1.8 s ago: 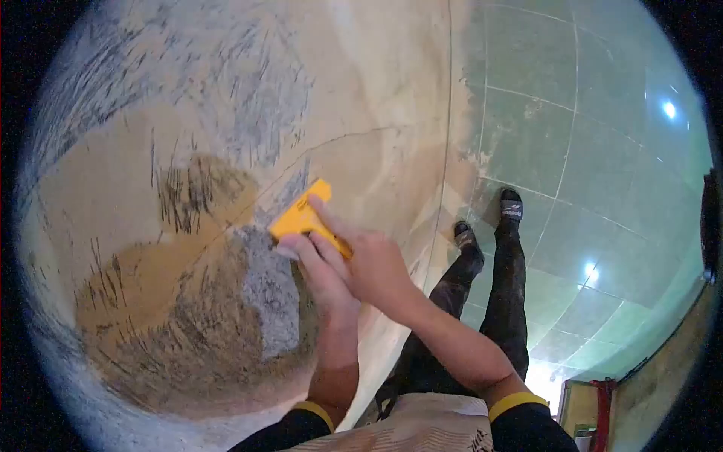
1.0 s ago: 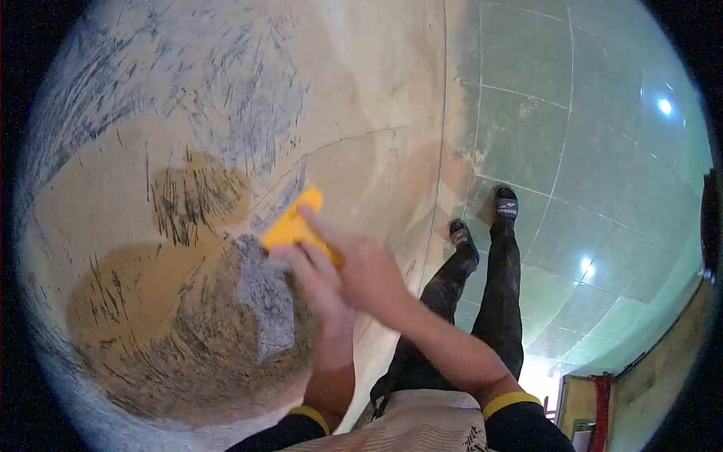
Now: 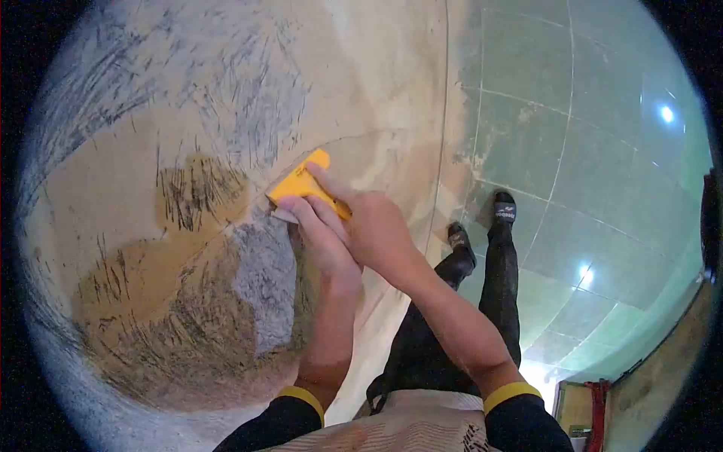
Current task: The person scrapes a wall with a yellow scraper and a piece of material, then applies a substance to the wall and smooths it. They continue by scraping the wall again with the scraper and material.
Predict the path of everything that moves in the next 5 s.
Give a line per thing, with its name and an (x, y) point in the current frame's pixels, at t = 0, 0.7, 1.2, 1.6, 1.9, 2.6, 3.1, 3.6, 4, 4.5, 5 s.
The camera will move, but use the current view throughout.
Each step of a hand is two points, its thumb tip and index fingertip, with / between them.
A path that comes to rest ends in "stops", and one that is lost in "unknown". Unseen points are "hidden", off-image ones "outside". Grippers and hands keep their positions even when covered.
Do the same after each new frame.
yellow scraper: (305, 184) (308, 200) (309, 336) (312, 345) (313, 340) (311, 321) (308, 304) (301, 286) (305, 283) (304, 303) (304, 266)
folded piece of sandpaper: (284, 215) (286, 227) (299, 354) (298, 350) (298, 348) (297, 342) hidden hidden hidden hidden (287, 290)
left hand: (288, 199)/(292, 191) (286, 216)/(309, 194) (295, 351)/(316, 323) (302, 350)/(313, 336) (298, 350)/(313, 330) (297, 323)/(306, 304) (295, 318)/(304, 296) (283, 308)/(299, 287) (291, 304)/(306, 284) (290, 321)/(305, 298) (296, 285)/(306, 269)
right hand: (318, 214)/(317, 176) (326, 221)/(319, 181) (323, 354)/(314, 331) (325, 366)/(320, 346) (325, 357)/(320, 335) (320, 342)/(316, 317) (323, 323)/(318, 294) (314, 312)/(311, 280) (319, 307)/(315, 276) (314, 325)/(313, 294) (318, 296)/(316, 260)

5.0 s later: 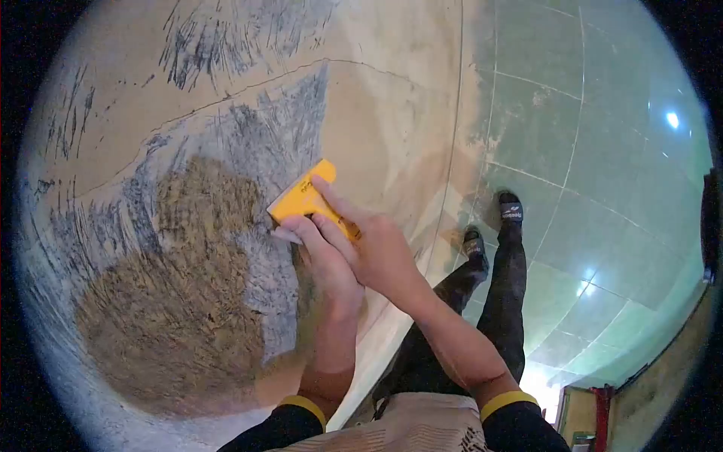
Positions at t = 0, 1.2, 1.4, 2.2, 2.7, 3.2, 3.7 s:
yellow scraper: (308, 200) (311, 163) (306, 299) (327, 338) (314, 323) (315, 349) (316, 328)
folded piece of sandpaper: (285, 235) (285, 200) hidden hidden hidden hidden hidden
left hand: (296, 223)/(310, 216) (285, 184)/(320, 169) (296, 305)/(305, 286) (308, 358)/(330, 322) (317, 339)/(316, 327) (320, 351)/(321, 345) (325, 333)/(312, 324)
right hand: (324, 232)/(325, 187) (331, 192)/(327, 146) (329, 319)/(319, 284) (339, 355)/(335, 324) (325, 356)/(323, 330) (325, 364)/(322, 340) (327, 351)/(326, 325)

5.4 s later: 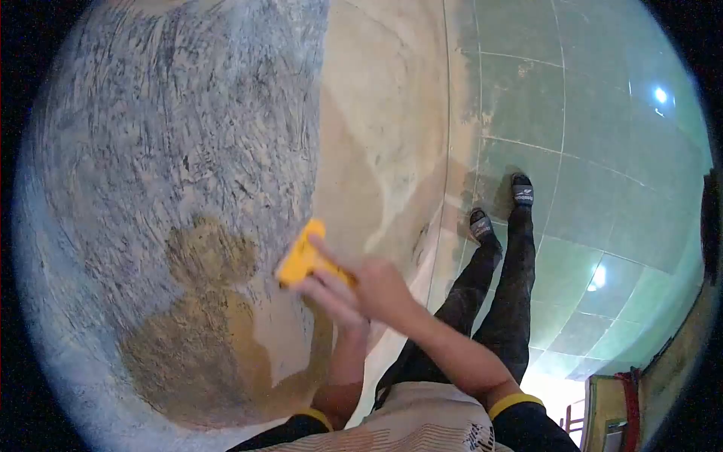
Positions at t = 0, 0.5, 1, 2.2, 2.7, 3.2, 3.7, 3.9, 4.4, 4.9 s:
yellow scraper: (307, 259) (311, 232) (313, 254) (301, 285) (304, 276) (305, 277) (294, 297) (296, 302) (291, 289) (302, 249)
folded piece of sandpaper: hidden hidden hidden hidden hidden (285, 296) hidden hidden hidden (284, 273)
left hand: (318, 273)/(295, 269) (293, 263)/(316, 234) (307, 277)/(307, 260) (306, 302)/(292, 288) (306, 302)/(299, 288) (289, 299)/(307, 281) (272, 318)/(296, 288) (276, 312)/(296, 288) (280, 300)/(297, 278) (278, 271)/(306, 248)
right hand: (326, 279)/(321, 239) (324, 253)/(326, 214) (329, 277)/(326, 238) (317, 312)/(314, 275) (313, 304)/(314, 267) (311, 306)/(312, 270) (305, 319)/(306, 282) (306, 322)/(305, 286) (302, 312)/(300, 273) (311, 284)/(311, 246)

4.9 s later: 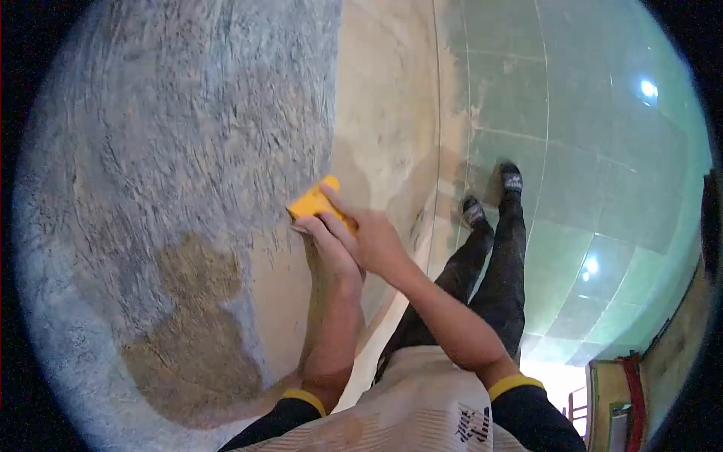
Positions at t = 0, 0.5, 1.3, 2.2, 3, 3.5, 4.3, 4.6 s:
yellow scraper: (319, 203) (340, 211) (339, 210) (337, 199) (337, 209) (396, 277) (556, 342) (663, 275)
folded piece of sandpaper: (300, 228) (323, 235) (322, 233) (319, 223) (321, 228) (372, 274) (509, 382) (604, 344)
left hand: (298, 221)/(320, 209) (321, 226)/(338, 224) (315, 222)/(340, 211) (322, 205)/(339, 205) (316, 212)/(341, 199) (376, 272)/(405, 279) (522, 377)/(526, 361) (608, 350)/(603, 329)
right hand: (328, 231)/(327, 200) (347, 228)/(345, 204) (346, 221)/(343, 195) (342, 221)/(341, 195) (343, 218)/(342, 193) (393, 284)/(395, 267) (514, 369)/(539, 370) (617, 322)/(632, 326)

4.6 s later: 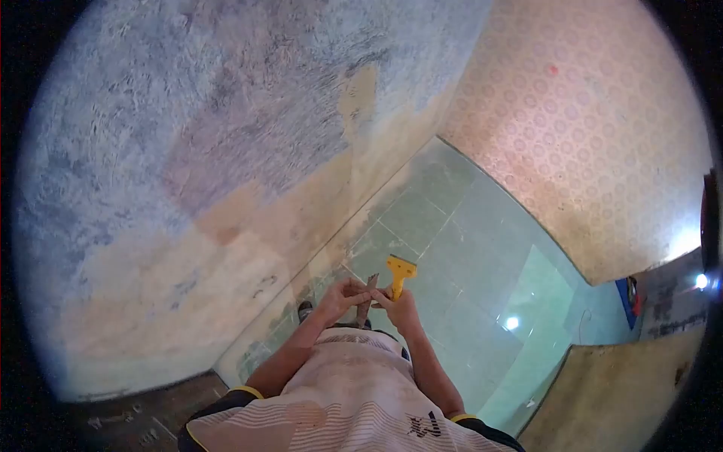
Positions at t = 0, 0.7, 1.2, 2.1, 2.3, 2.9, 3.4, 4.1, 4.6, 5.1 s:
yellow scraper: (399, 275) (458, 218) (457, 158) (397, 126) (390, 130) (388, 135) (384, 136) (399, 126) (399, 131) (404, 133)
folded piece of sandpaper: (366, 301) (425, 242) (434, 180) (295, 156) (224, 95) (285, 119) (318, 132) (273, 164) (322, 126) (323, 148)
left hand: (367, 295)/(366, 290) (427, 238)/(420, 237) (434, 173)/(426, 178) (308, 154)/(296, 157) (253, 97)/(235, 89) (290, 142)/(275, 136) (325, 140)/(314, 138) (290, 159)/(278, 161) (336, 122)/(325, 122) (348, 116)/(333, 115)
right hand: (374, 292)/(383, 301) (432, 231)/(441, 239) (440, 174)/(450, 176) (408, 127)/(406, 130) (402, 131)/(401, 135) (399, 138)/(401, 140) (394, 135)/(395, 135) (409, 123)/(407, 122) (408, 128)/(407, 127) (411, 129)/(411, 128)

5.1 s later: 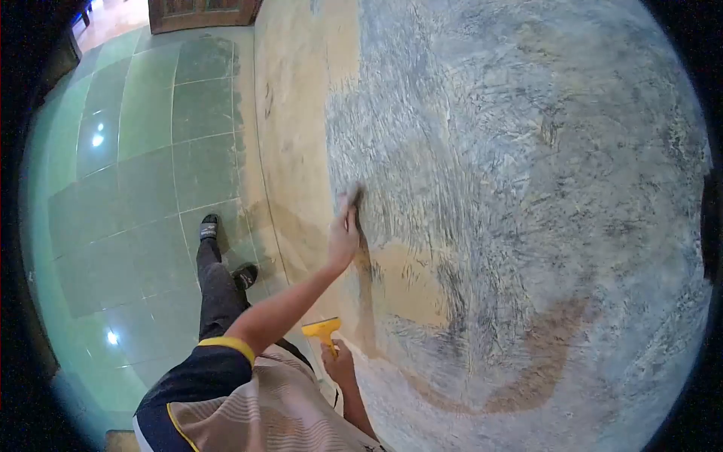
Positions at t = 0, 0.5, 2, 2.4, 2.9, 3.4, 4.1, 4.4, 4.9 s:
yellow scraper: (323, 332) (333, 342) (330, 313) (311, 303) (271, 236) (203, 176) (344, 149) (376, 190) (367, 172)
folded piece of sandpaper: (351, 195) (393, 221) (251, 237) (114, 271) (180, 217) (170, 184) (244, 125) (301, 153) (334, 131)
left hand: (380, 258)/(392, 233) (382, 239)/(393, 217) (254, 238)/(258, 232) (116, 267)/(117, 270) (175, 215)/(177, 215) (170, 168)/(178, 181) (286, 119)/(281, 121) (351, 163)/(352, 170) (386, 146)/(347, 173)
right hand: (323, 345)/(326, 345) (330, 352)/(333, 354) (321, 326)/(318, 331) (310, 310)/(304, 307) (261, 254)/(259, 255) (194, 197)/(191, 197) (319, 157)/(349, 173) (351, 186)/(380, 210) (350, 158)/(363, 186)

